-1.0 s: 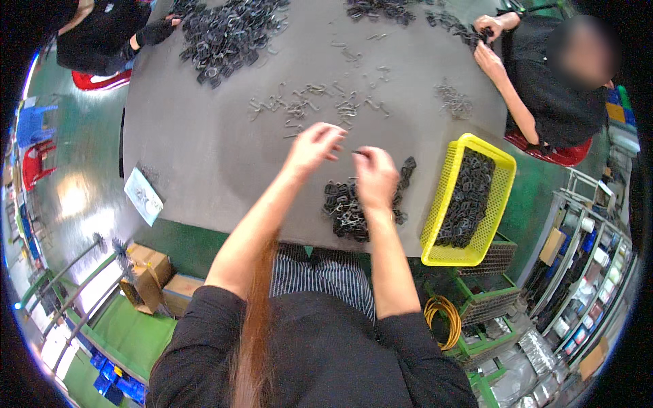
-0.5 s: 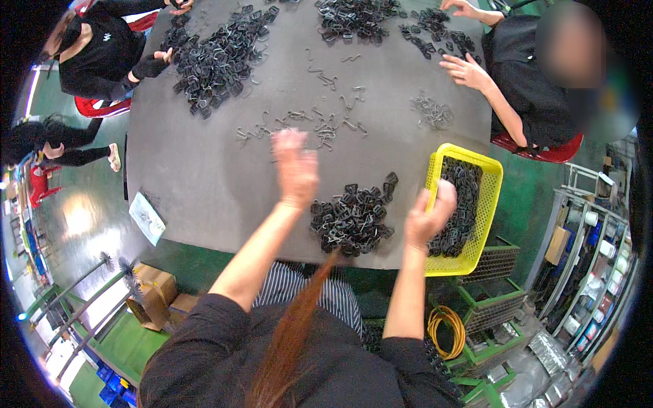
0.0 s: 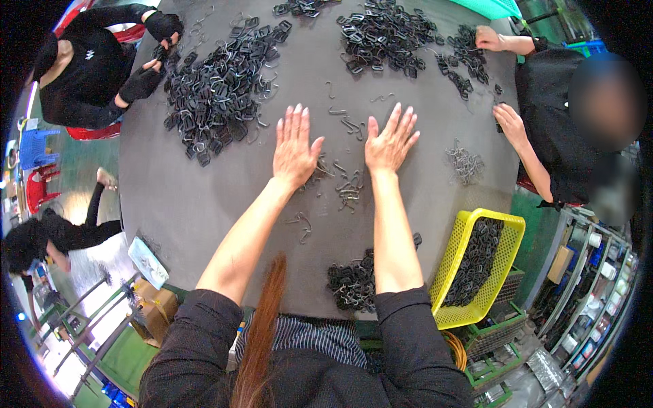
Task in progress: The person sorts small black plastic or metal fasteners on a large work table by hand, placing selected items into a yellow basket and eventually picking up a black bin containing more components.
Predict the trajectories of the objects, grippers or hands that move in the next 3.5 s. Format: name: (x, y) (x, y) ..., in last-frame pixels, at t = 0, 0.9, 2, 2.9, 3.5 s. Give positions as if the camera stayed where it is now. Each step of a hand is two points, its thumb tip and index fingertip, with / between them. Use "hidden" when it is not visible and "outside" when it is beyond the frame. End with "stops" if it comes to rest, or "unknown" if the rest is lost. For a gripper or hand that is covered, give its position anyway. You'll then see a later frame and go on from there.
bunch of small metal hooks: (337, 178) (269, 228) (251, 232) (233, 235) (231, 239)
black plastic bin: hidden hidden (202, 258) (203, 235) (203, 221)
left hand: (320, 139)/(303, 110) (241, 252)/(235, 232) (210, 290)/(211, 284) (227, 211)/(227, 215) (222, 220)/(220, 225)
right hand: (370, 120)/(400, 105) (276, 246)/(275, 215) (265, 251)/(257, 226) (239, 243)/(221, 215) (232, 241)/(219, 217)

